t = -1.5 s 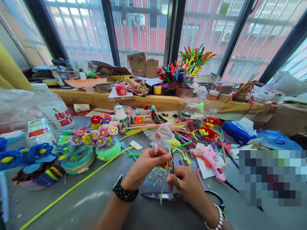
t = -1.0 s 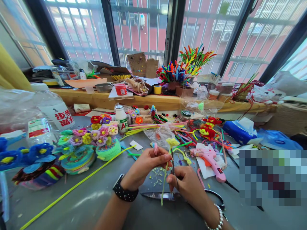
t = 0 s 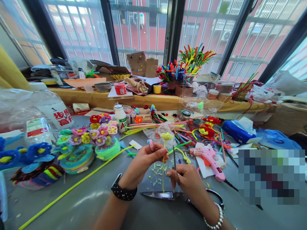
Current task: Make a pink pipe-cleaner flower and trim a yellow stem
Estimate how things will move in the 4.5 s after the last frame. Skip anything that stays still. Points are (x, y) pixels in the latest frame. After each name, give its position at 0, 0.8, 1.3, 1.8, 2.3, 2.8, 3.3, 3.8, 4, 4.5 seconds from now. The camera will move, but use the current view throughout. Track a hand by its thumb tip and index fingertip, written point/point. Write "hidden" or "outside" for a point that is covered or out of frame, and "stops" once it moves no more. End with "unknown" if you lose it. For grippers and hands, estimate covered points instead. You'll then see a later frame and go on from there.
yellow pipe-cleaner flower with stem: (165, 153) (164, 152) (162, 150) (159, 150) (157, 147) (158, 148) (158, 147) (158, 148) (158, 148) (171, 140)
small metal scissors: (175, 166) (178, 160) (175, 162) (164, 181) (168, 171) (163, 180) (164, 177) (162, 178) (162, 177) (169, 169)
left hand: (166, 150)/(165, 155) (165, 150)/(166, 154) (162, 146)/(162, 146) (160, 145)/(160, 146) (158, 143)/(156, 143) (159, 144)/(156, 147) (159, 144)/(158, 146) (160, 145)/(158, 145) (160, 144)/(158, 145) (165, 147)/(165, 145)
right hand: (164, 168)/(172, 190) (169, 163)/(170, 177) (167, 167)/(166, 180) (166, 200)/(160, 200) (164, 178)/(173, 194) (164, 201)/(161, 199) (162, 193)/(166, 199) (159, 193)/(164, 199) (159, 190)/(165, 197) (160, 173)/(171, 185)

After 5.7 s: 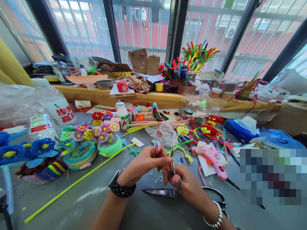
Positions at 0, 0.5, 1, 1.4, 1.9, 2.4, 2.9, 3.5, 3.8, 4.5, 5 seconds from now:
yellow pipe-cleaner flower with stem: (175, 143) (170, 138) (173, 140) (168, 138) (178, 142) (176, 139) (175, 139) (175, 139) (178, 140) (176, 141) (182, 141)
small metal scissors: (173, 169) (172, 166) (173, 167) (172, 167) (176, 169) (177, 164) (175, 166) (176, 164) (177, 168) (178, 163) (179, 162)
right hand: (177, 177)/(167, 187) (171, 174)/(172, 183) (176, 176)/(168, 185) (168, 173)/(174, 185) (182, 178)/(163, 185) (176, 174)/(171, 183) (177, 177)/(167, 184) (176, 169)/(172, 184) (183, 177)/(161, 181) (177, 172)/(172, 183) (173, 166)/(176, 182)

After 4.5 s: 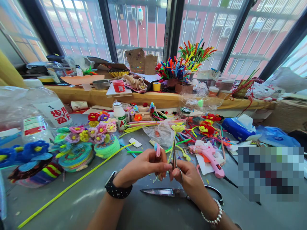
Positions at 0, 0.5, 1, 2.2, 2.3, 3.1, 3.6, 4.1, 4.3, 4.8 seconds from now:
small metal scissors: (175, 163) (176, 162) (173, 166) (190, 181) (179, 219) (174, 207) (182, 174) (166, 201) (173, 192) (160, 201)
left hand: (172, 166)/(164, 169) (170, 163)/(167, 166) (168, 155)/(167, 161) (152, 148)/(155, 149) (152, 148)/(155, 150) (151, 149)/(153, 151) (152, 150)/(154, 151) (152, 150)/(155, 152) (153, 150)/(156, 153) (155, 150)/(158, 153)
right hand: (174, 171)/(170, 183) (170, 166)/(174, 181) (175, 175)/(164, 182) outside/(159, 182) outside/(148, 200) outside/(143, 198) (175, 209)/(158, 172) outside/(137, 196) outside/(143, 184) (132, 219)/(140, 182)

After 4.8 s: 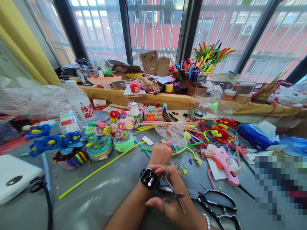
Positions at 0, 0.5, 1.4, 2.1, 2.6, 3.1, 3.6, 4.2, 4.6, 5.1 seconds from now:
yellow pipe-cleaner flower with stem: (182, 139) (182, 140) (182, 140) (182, 140) (182, 141) (182, 140) (182, 141) (182, 140) (181, 139) (180, 131)
small metal scissors: (175, 195) (171, 199) (177, 213) (187, 205) (183, 211) (190, 207) (194, 198) (193, 194) (195, 192) (195, 159)
left hand: (167, 149)/(170, 152) (169, 150)/(170, 153) (169, 152)/(170, 154) (169, 151)/(171, 153) (170, 151)/(171, 154) (169, 152)/(170, 154) (169, 151)/(170, 154) (168, 151)/(170, 154) (169, 152)/(171, 155) (175, 144)/(174, 147)
right hand: (150, 206)/(157, 176) (151, 194)/(157, 177) (151, 222)/(154, 183) (159, 213)/(161, 180) (158, 222)/(159, 184) (164, 217)/(162, 182) (169, 207)/(168, 176) (170, 203)/(168, 176) (172, 203)/(168, 177) (187, 158)/(185, 167)

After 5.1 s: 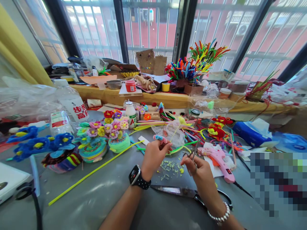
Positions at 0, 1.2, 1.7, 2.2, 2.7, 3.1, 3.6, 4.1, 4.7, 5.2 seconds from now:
yellow pipe-cleaner flower with stem: (176, 130) (186, 133) (186, 129) (185, 129) (185, 130) (190, 133) (186, 133) (185, 132) (184, 134) (184, 134)
small metal scissors: (191, 158) (188, 159) (183, 156) (184, 154) (184, 155) (184, 155) (185, 154) (184, 154) (182, 156) (181, 156)
left hand: (171, 144)/(171, 147) (168, 146)/(167, 146) (171, 147)/(172, 146) (171, 147)/(171, 149) (179, 149)/(176, 153) (181, 151)/(177, 154) (178, 153)/(178, 154) (181, 152)/(179, 155) (178, 149)/(178, 152) (174, 150)/(175, 151)
right hand: (183, 158)/(182, 167) (176, 164)/(179, 165) (178, 157)/(178, 166) (180, 156)/(175, 167) (181, 160)/(178, 171) (178, 158)/(179, 171) (181, 156)/(181, 171) (180, 156)/(181, 171) (176, 159)/(177, 174) (176, 160)/(176, 173)

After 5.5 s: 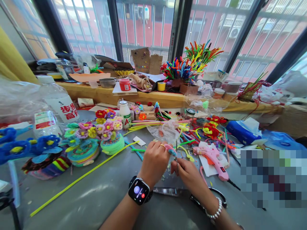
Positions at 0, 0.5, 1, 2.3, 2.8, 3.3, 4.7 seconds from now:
yellow pipe-cleaner flower with stem: (180, 135) (181, 134) (178, 133) (180, 134) (183, 135) (184, 135) (186, 137)
left hand: (169, 152)/(170, 151) (171, 151)/(172, 150) (171, 151)/(172, 149) (170, 150)/(171, 148) (172, 151)/(174, 149) (174, 153)/(174, 154) (176, 155)/(176, 155)
right hand: (171, 160)/(172, 175) (172, 160)/(172, 174) (173, 158)/(176, 175) (172, 159)/(172, 174) (175, 160)/(173, 171) (175, 161)/(175, 171) (177, 159)/(176, 169)

